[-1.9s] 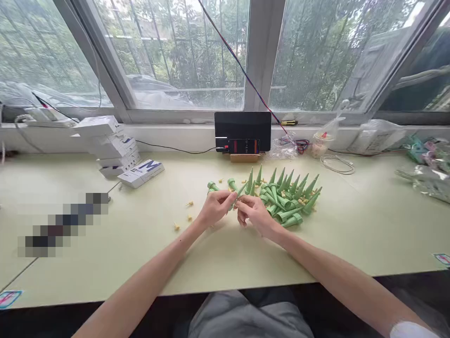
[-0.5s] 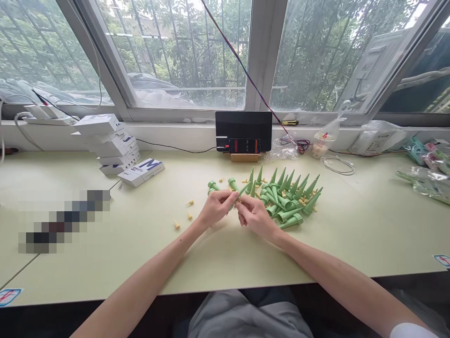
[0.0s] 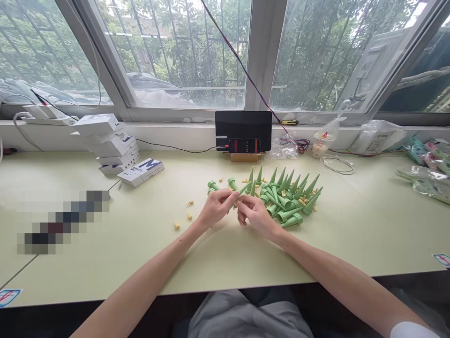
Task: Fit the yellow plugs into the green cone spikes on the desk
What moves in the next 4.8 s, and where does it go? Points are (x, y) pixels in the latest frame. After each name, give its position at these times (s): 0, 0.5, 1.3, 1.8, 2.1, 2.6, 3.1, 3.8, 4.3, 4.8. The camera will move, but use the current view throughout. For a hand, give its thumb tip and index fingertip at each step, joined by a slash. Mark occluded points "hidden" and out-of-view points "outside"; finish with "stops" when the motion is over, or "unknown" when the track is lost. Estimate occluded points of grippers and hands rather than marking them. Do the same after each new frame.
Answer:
left hand: (239, 193)/(232, 207) (239, 193)/(229, 208) (240, 193)/(233, 208) (240, 192)/(233, 208) (240, 193)/(233, 207) (240, 192)/(235, 207) (240, 192)/(234, 207) (240, 192)/(234, 207) (242, 192)/(242, 195) (243, 193)/(241, 188)
right hand: (235, 201)/(236, 211) (235, 202)/(239, 213) (235, 201)/(239, 212) (236, 201)/(238, 210) (236, 201)/(238, 212) (236, 201)/(237, 211) (236, 200)/(237, 209) (236, 200)/(240, 211) (240, 194)/(242, 203) (251, 184)/(246, 191)

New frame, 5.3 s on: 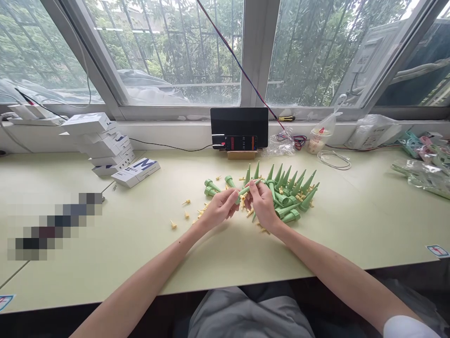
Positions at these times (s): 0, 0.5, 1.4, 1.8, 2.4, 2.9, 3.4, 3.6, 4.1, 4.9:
green paper cone: (247, 189) (247, 190) (233, 205) (231, 206) (231, 208) (232, 213) stops
left hand: (239, 192)/(243, 201) (239, 193)/(240, 202) (238, 203)/(234, 205) (232, 208)/(236, 198) (235, 206)/(237, 205) (233, 194)/(232, 201) (230, 194)/(229, 201) (230, 197)/(229, 203) (221, 198)/(218, 201) (225, 191)/(225, 197)
right hand: (250, 181)/(248, 191) (247, 181)/(249, 194) (249, 182)/(248, 184) (246, 183)/(246, 188) (244, 186)/(244, 192) (242, 188)/(242, 195) (237, 194)/(236, 201) stops

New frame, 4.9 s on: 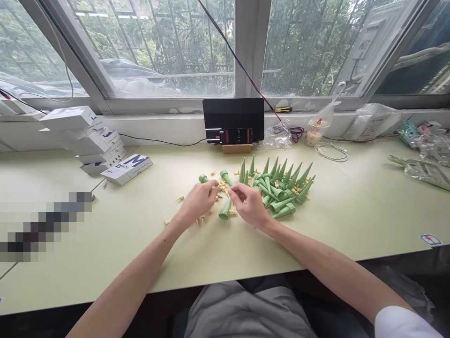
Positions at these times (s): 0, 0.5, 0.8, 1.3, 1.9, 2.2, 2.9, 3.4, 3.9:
small yellow plug: hidden hidden (223, 198) (226, 188) (225, 189) (225, 188) (236, 184) hidden hidden
left hand: (218, 187)/(219, 193) (222, 205)/(214, 209) (219, 204)/(218, 208) (217, 194)/(222, 197) (221, 189)/(227, 192) (223, 189)/(228, 192) (225, 186)/(225, 193) (240, 207)/(235, 207) (237, 210)/(232, 211)
right hand: (229, 192)/(230, 198) (229, 192)/(231, 199) (230, 192)/(230, 200) (229, 193)/(229, 199) (226, 197)/(222, 196) (226, 194)/(222, 196) (236, 185)/(234, 185) (243, 179)/(241, 179) (239, 180)/(236, 185)

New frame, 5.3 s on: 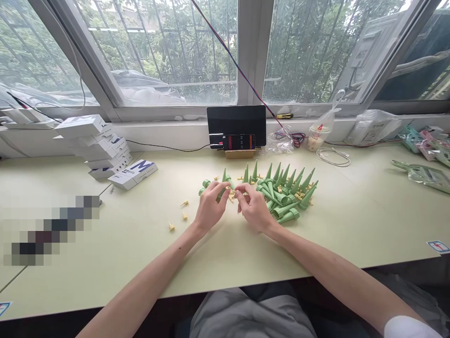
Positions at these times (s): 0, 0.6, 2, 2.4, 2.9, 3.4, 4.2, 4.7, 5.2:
right hand: (236, 191)/(235, 194) (237, 192)/(234, 194) (233, 195)/(230, 197) (232, 196)/(229, 198) stops

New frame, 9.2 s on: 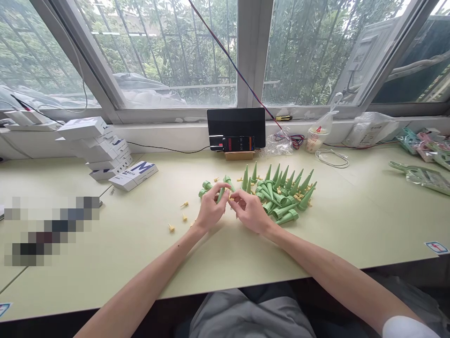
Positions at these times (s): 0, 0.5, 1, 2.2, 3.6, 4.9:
left hand: (230, 191)/(232, 190) (231, 191)/(232, 190) (231, 191)/(232, 191) (231, 192)/(233, 191) (233, 191)/(225, 181) (234, 191)/(230, 198)

